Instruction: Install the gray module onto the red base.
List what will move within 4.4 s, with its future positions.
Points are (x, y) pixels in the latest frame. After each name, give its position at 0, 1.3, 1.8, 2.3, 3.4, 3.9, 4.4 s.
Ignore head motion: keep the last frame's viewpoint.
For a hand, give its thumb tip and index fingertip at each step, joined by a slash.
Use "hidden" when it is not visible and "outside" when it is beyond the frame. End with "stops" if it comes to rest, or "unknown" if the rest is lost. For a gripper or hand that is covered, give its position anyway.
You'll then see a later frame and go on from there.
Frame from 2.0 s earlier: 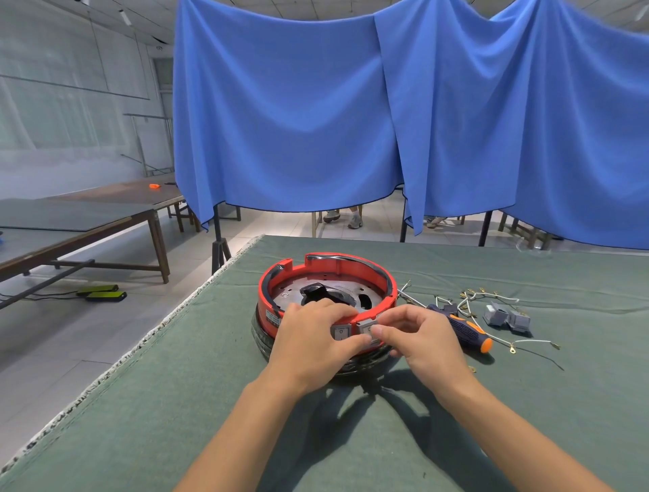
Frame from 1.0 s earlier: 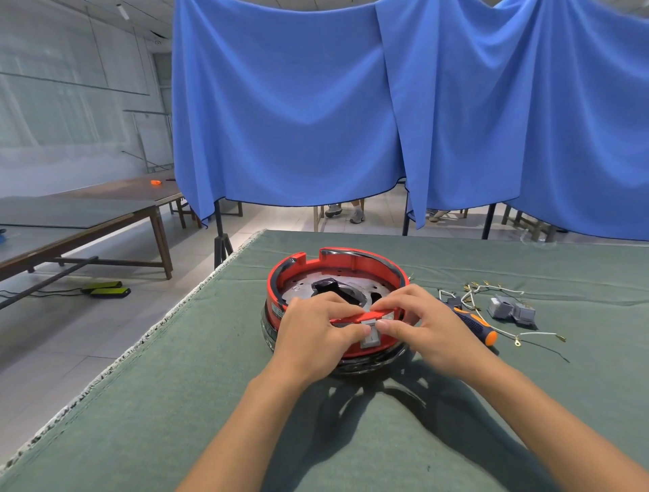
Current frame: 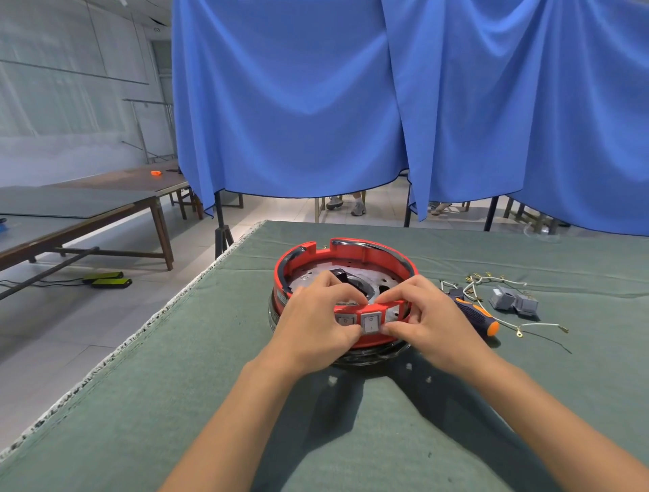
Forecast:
round red base: (345, 294) (371, 289) (374, 288) (371, 286) (364, 285) stops
gray square module: (370, 322) (393, 319) (387, 315) (391, 313) hidden hidden hidden
gray square module: (503, 299) (501, 295) (487, 297) (496, 299) (481, 286) (462, 292) (450, 310)
left hand: (363, 323)/(370, 303) (412, 303)/(393, 309) (407, 303)/(402, 307) (391, 302)/(390, 295) (402, 311)/(395, 294) (408, 305)/(402, 287) (428, 318)/(432, 296)
right hand: (378, 325)/(373, 303) (498, 299)/(496, 287) (481, 295)/(483, 291) (487, 296)/(496, 293) (483, 281)/(456, 284) (467, 293)/(436, 291) (444, 295)/(428, 310)

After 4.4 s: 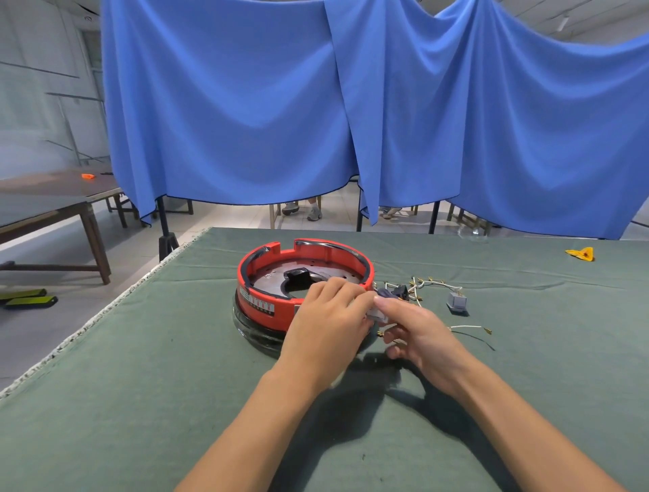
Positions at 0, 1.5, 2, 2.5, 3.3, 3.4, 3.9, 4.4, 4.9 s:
gray square module: (377, 312) (350, 307) (350, 308) (348, 309) (347, 316) stops
left hand: (364, 320)/(368, 299) (346, 308)/(345, 285) (324, 312)/(333, 289) (348, 309)/(336, 298) (345, 306)/(336, 302) (343, 307)/(335, 302) (325, 314)/(333, 298) (345, 335)/(337, 295) (339, 322)/(339, 295)
right hand: (375, 297)/(363, 313) (351, 305)/(357, 308) (351, 312)/(356, 306) (353, 317)/(355, 312) (351, 306)/(348, 291) (350, 306)/(348, 291) (358, 320)/(346, 290) (353, 327)/(346, 297) (344, 328)/(347, 302)

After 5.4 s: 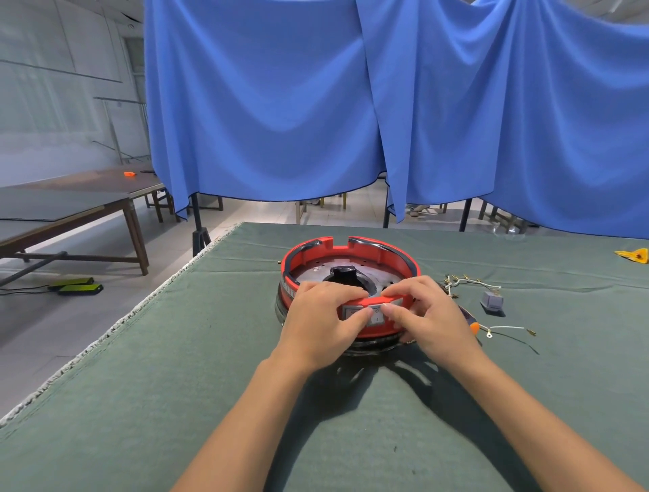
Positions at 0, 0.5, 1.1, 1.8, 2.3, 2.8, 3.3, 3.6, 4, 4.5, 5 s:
gray square module: (350, 311) hidden hidden hidden hidden (365, 320) (366, 320) (366, 320) hidden hidden hidden
gray square module: (376, 314) (392, 306) (393, 309) (387, 313) (385, 314) (383, 315) (382, 317) (382, 316) (367, 319) stops
gray square module: (493, 301) (489, 299) (486, 297) (428, 278) (408, 280) (426, 281) (421, 300) (411, 310) (395, 315) (390, 315) (389, 318)
left hand: (374, 306)/(373, 290) (386, 306)/(381, 306) (395, 308)/(386, 307) (390, 312)/(383, 313) (391, 297)/(389, 300) (352, 286)/(355, 302) stops
right hand: (382, 304)/(380, 296) (476, 288)/(467, 284) (473, 297)/(485, 295) (429, 253)/(406, 273) (405, 272)/(396, 272) (431, 253)/(408, 278) (384, 311)/(400, 299) (377, 312)/(387, 282) (383, 325)/(403, 316) (373, 320)/(391, 312) (392, 324)/(393, 312)

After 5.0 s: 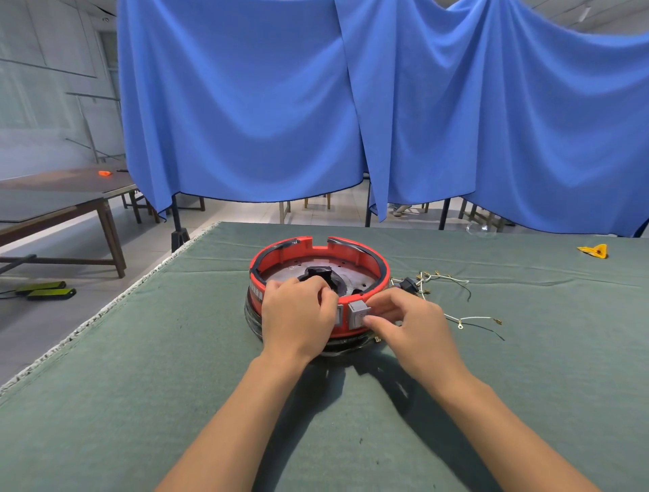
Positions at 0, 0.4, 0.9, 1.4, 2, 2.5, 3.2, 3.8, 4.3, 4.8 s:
round red base: (318, 292) (319, 291) (320, 289) (319, 290) (320, 290) (320, 299) (303, 314) (299, 314) (328, 308) (325, 306)
gray square module: hidden hidden hidden hidden hidden hidden (222, 304) (244, 273) (301, 257) (303, 255)
gray square module: (339, 315) (338, 316) (336, 318) (333, 317) (330, 315) (291, 315) (230, 315) (238, 282) (288, 261) (289, 259)
gray square module: (358, 313) (357, 313) (355, 313) (351, 313) (353, 313) (340, 329) (242, 327) (235, 290) (278, 266) (279, 264)
black socket module: (409, 285) (409, 285) (409, 285) (409, 285) (409, 285) (409, 285) (409, 285) (409, 285) (416, 286) (426, 289)
left hand: (325, 283)/(329, 298) (332, 292)/(340, 297) (340, 303)/(343, 292) (350, 300)/(348, 288) (344, 320)/(349, 291) (324, 292)/(320, 314) (341, 298)/(308, 327) (362, 307)/(333, 321) (347, 297)/(326, 331) (336, 296)/(316, 324)
right hand: (362, 320)/(362, 308) (358, 314)/(355, 284) (355, 311)/(353, 291) (349, 305)/(352, 292) (357, 324)/(352, 295) (390, 326)/(376, 278) (395, 325)/(371, 287) (399, 305)/(387, 297) (407, 291)/(406, 278) (418, 290)/(419, 283)

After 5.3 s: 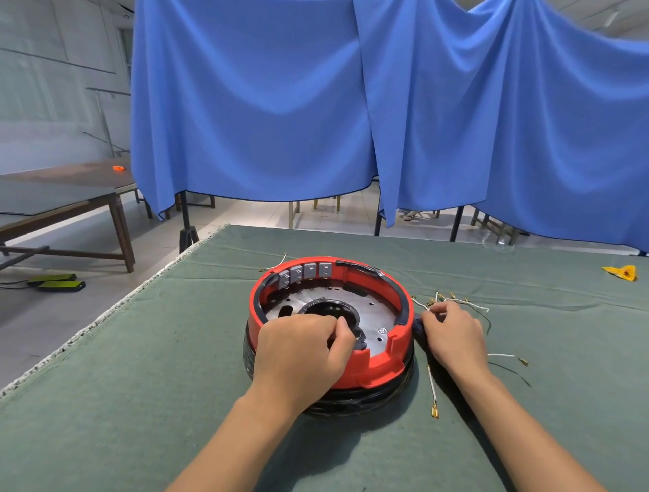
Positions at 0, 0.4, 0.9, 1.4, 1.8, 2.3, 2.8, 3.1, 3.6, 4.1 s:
gray square module: (310, 271) (311, 272) (308, 269) (328, 269) stops
gray square module: (296, 274) (297, 275) (293, 271) (313, 268) stops
gray square module: (284, 279) (284, 279) (280, 275) (301, 270) stops
black socket module: (438, 311) (440, 310) (413, 318) (402, 322) (396, 323) (439, 323) (386, 313) (357, 303) (343, 312) (345, 325)
left hand: (340, 318)/(318, 352) (336, 313)/(317, 353) (334, 313)/(342, 320) (311, 314)/(322, 326) (320, 325)/(328, 336) (325, 326)/(334, 340) (310, 308)/(325, 308) (306, 317)/(325, 312) (302, 314)/(326, 311) (311, 311)/(329, 311)
right hand: (428, 312)/(429, 312) (442, 303)/(444, 299) (423, 312)/(398, 303) (399, 339)/(396, 309) (388, 331)/(383, 308) (430, 320)/(414, 306) (390, 311)/(375, 298) (360, 304)/(349, 281) (353, 312)/(333, 293) (359, 314)/(332, 311)

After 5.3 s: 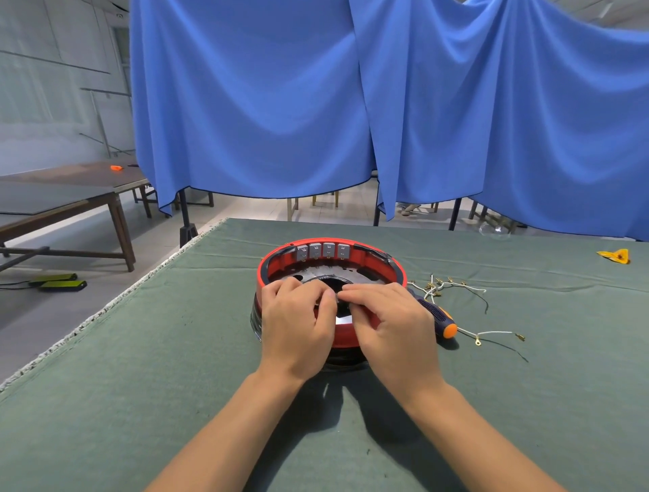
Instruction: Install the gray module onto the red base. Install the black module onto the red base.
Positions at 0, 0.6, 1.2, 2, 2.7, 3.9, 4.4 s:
round red base: (332, 299) (330, 300) (329, 301) (328, 299) (330, 299) (314, 304) (315, 302)
black socket module: (343, 304) (353, 304) (354, 305) (352, 315) (349, 314) (329, 321) hidden
left hand: (328, 286)/(332, 311) (341, 295)/(352, 294) (346, 307)/(361, 292) (332, 330)/(362, 299) (348, 351)/(343, 307) (310, 300)/(313, 309) (365, 298)/(354, 321)
right hand: (354, 300)/(342, 291) (385, 309)/(365, 295) (388, 309)/(361, 298) (379, 313)/(360, 305) (364, 323)/(346, 301) (423, 307)/(421, 291) (441, 304)/(439, 309)

